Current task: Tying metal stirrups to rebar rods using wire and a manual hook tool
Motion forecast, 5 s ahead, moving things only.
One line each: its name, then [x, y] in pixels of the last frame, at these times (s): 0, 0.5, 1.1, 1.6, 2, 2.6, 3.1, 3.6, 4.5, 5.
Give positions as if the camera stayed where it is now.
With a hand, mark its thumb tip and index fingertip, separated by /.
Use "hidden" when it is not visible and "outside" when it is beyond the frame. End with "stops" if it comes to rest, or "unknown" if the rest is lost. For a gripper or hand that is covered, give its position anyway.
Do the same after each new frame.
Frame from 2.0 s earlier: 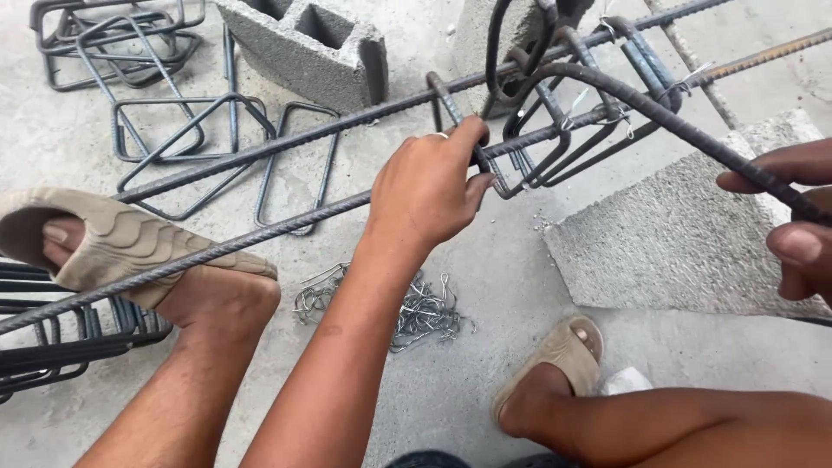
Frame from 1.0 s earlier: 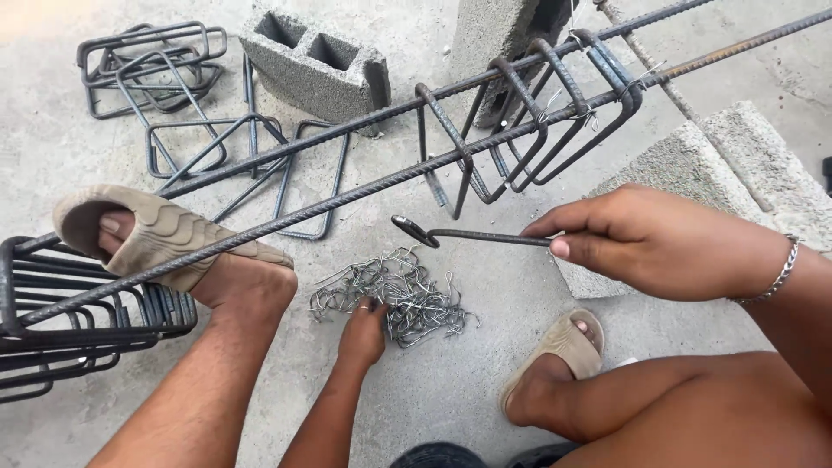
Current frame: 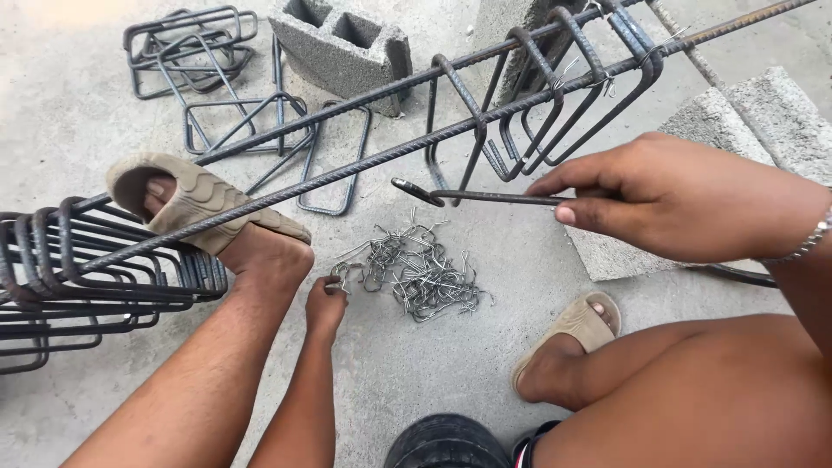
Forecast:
bent steel tying hook with loop end: [507, 199] [516, 226] [569, 291] [566, 242] [590, 239] [573, 222] [745, 47] [740, 126] [742, 35] [742, 35]
short piece of tie wire: hidden hidden hidden hidden hidden hidden hidden [386, 311] [566, 140] [585, 139]
left hand: [336, 294]/[341, 282] [346, 312]/[353, 300] [375, 278]/[375, 272] [396, 264]/[390, 262] [405, 284]/[404, 294] [389, 272]/[386, 271] [363, 306]/[370, 297] [373, 298]/[370, 296] [537, 90]/[551, 102] [564, 113]/[574, 160]
right hand: [570, 214]/[545, 210] [585, 227]/[555, 201] [626, 327]/[592, 282] [613, 309]/[591, 257] [630, 271]/[604, 238] [643, 252]/[610, 223] [829, 98]/[810, 75] [787, 183]/[767, 171] [596, 164]/[594, 129] [611, 168]/[592, 178]

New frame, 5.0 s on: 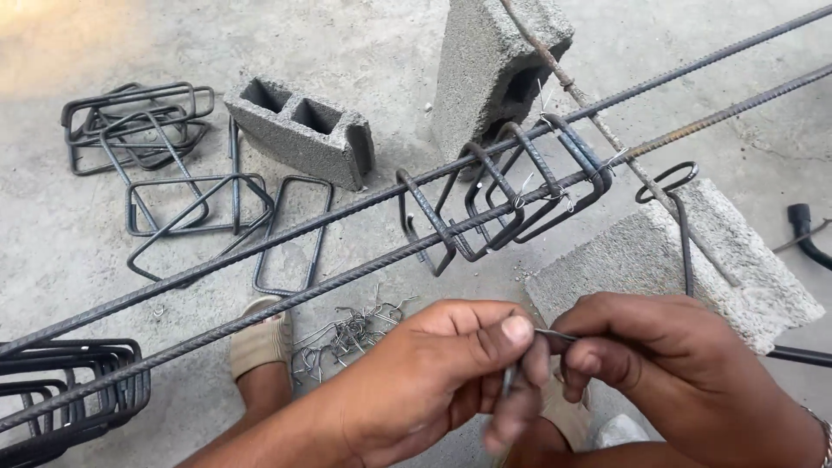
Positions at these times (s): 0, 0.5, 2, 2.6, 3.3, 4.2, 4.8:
rectangular steel stirrup: [426, 221] [426, 221] [427, 239] [440, 224] [454, 222] stops
short piece of tie wire: [546, 334] [522, 383] hidden hidden [471, 467] outside [511, 434]
left hand: [523, 322]/[535, 379] [496, 403]/[493, 409] [445, 270]/[402, 170] [454, 263]/[420, 165] [505, 232]/[470, 146] [508, 233]/[487, 128] [492, 240]/[428, 143]
right hand: [574, 360]/[555, 360] [552, 398]/[539, 399] outside outside/[579, 465] outside outside outside/[580, 455]

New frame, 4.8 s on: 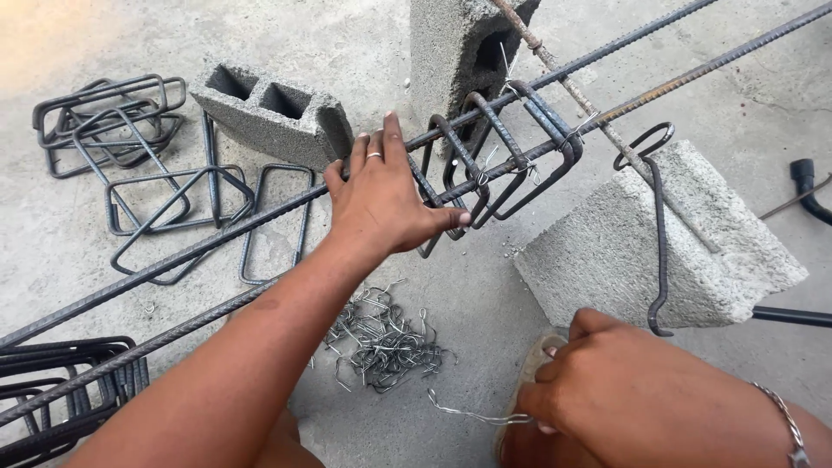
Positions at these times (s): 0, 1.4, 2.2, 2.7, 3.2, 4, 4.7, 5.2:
short piece of tie wire: [481, 416] [480, 400] [512, 388] [482, 390] [463, 316] [431, 321] [460, 300] [447, 302]
left hand: [466, 216]/[393, 116] [443, 157]/[390, 60] [420, 215]/[424, 188] [383, 248]/[394, 221] [385, 334]/[409, 296] [431, 273]/[450, 308] [443, 296]/[485, 310] [438, 318]/[466, 324]
right hand: [535, 453]/[552, 435] [553, 440]/[569, 430] [566, 420]/[613, 414] [539, 418]/[566, 410] [488, 350]/[483, 343] [459, 295]/[462, 281] [521, 277]/[504, 266] [559, 233]/[536, 216]

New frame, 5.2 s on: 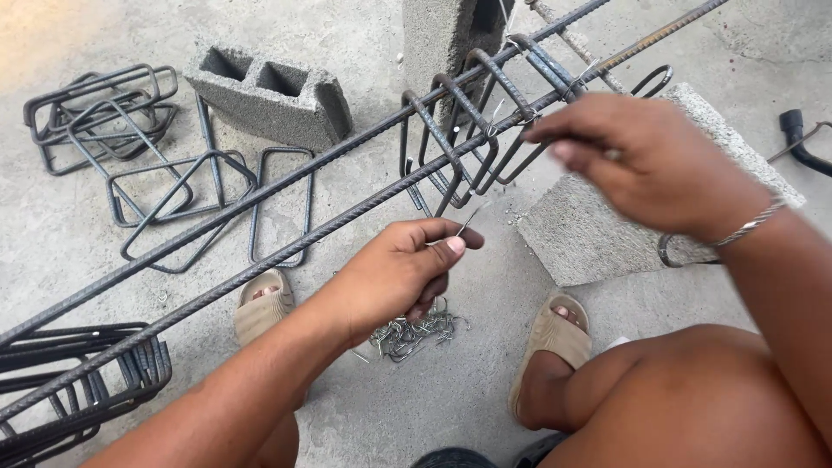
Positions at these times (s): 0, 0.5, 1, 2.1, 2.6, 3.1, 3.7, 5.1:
bent steel tying hook with loop end: [662, 166] [675, 160] [681, 159] [525, 160] [505, 181] [546, 205] [572, 183] [530, 193]
short piece of tie wire: [462, 230] [391, 202] [376, 219] [383, 144] [378, 146] [368, 177] hidden [334, 145]
left hand: [455, 243]/[480, 251] [367, 225]/[395, 227] [371, 253]/[383, 250] [364, 177]/[397, 209] [351, 174]/[380, 200] [329, 181]/[347, 214] [327, 237]/[331, 275] [292, 161]/[315, 198]
right hand: [562, 154]/[539, 141] [672, 127]/[653, 133] [700, 128]/[672, 122] [570, 212]/[526, 183] [555, 221]/[524, 188] [631, 254]/[592, 205] [648, 244]/[615, 196] [597, 236]/[575, 192]

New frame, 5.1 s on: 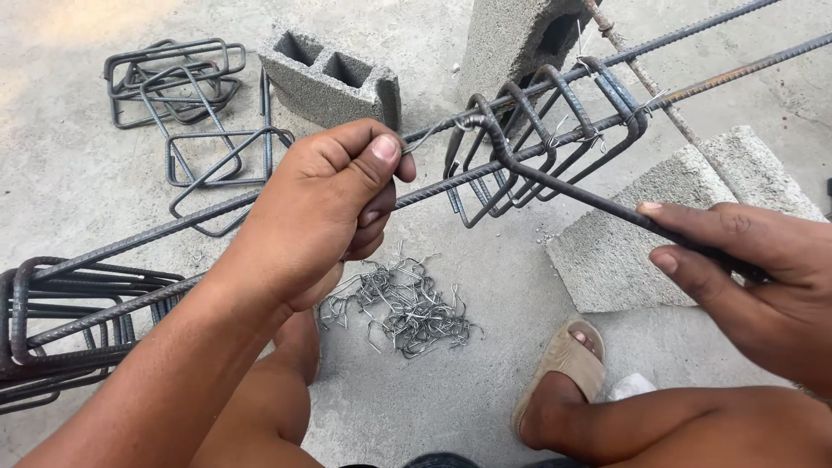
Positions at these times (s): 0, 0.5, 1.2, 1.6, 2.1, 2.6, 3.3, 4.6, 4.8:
bent steel tying hook with loop end: [605, 205] [581, 219] [590, 285] [606, 212] [642, 204] [670, 177] [665, 219] [721, 117] [737, 137]
short piece of tie wire: [435, 130] [434, 158] [419, 239] [437, 157] [479, 153] hidden hidden hidden hidden
left hand: [393, 139]/[407, 176] [399, 158]/[412, 200] [383, 213]/[383, 256] [390, 174]/[403, 168] [432, 171]/[438, 174] [478, 200]/[478, 210] [431, 312]/[427, 313] [491, 245]/[495, 241] [469, 231]/[473, 225]
right hand: [662, 258]/[646, 213] [663, 262]/[639, 222] [686, 305]/[656, 270] [682, 257]/[653, 216] [713, 234]/[681, 206] [727, 219]/[709, 184] [723, 250]/[697, 221] [793, 178]/[779, 132] [785, 178]/[782, 135]

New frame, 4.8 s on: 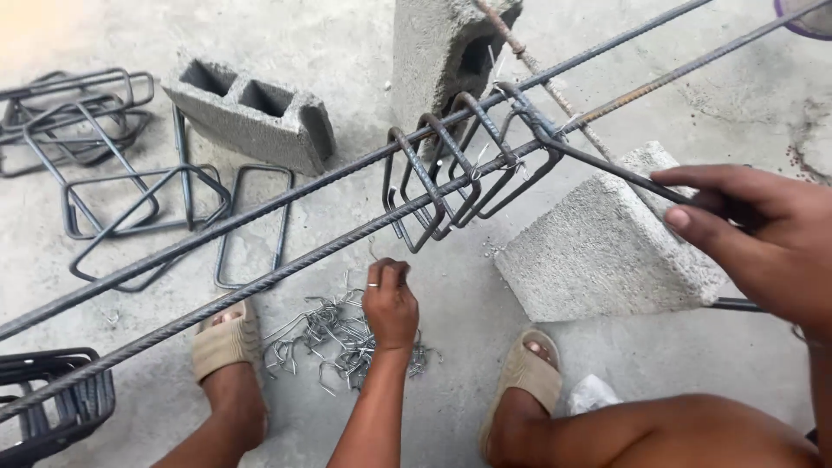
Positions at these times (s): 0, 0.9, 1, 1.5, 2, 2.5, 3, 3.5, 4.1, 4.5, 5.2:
bent steel tying hook with loop end: [630, 177] [626, 190] [625, 188] [581, 187] [555, 180] [549, 186] [581, 215] [498, 289] [474, 296] [479, 303] [471, 323]
rectangular steel stirrup: [413, 189] [429, 204] [423, 201] [421, 192] [418, 182] [420, 181] [419, 170] [422, 201] [419, 194] [421, 201] [416, 197]
left hand: [406, 270]/[408, 265] [469, 247]/[467, 247] [457, 252]/[458, 252] [429, 264]/[440, 260] [438, 265]/[436, 267] [441, 263]/[441, 267] [454, 219]/[460, 229] [462, 154]/[450, 156] [463, 155]/[445, 132] [465, 162]/[449, 155] [433, 238]/[460, 161]
right hand: [675, 215]/[668, 174] [652, 216]/[633, 189] [651, 216]/[631, 191] [618, 218]/[599, 193] [598, 213]/[586, 185] [596, 216]/[582, 192] [613, 263]/[603, 222] [526, 379]/[509, 339] [499, 386]/[486, 362] [507, 395]/[494, 372] [511, 410]/[503, 382]

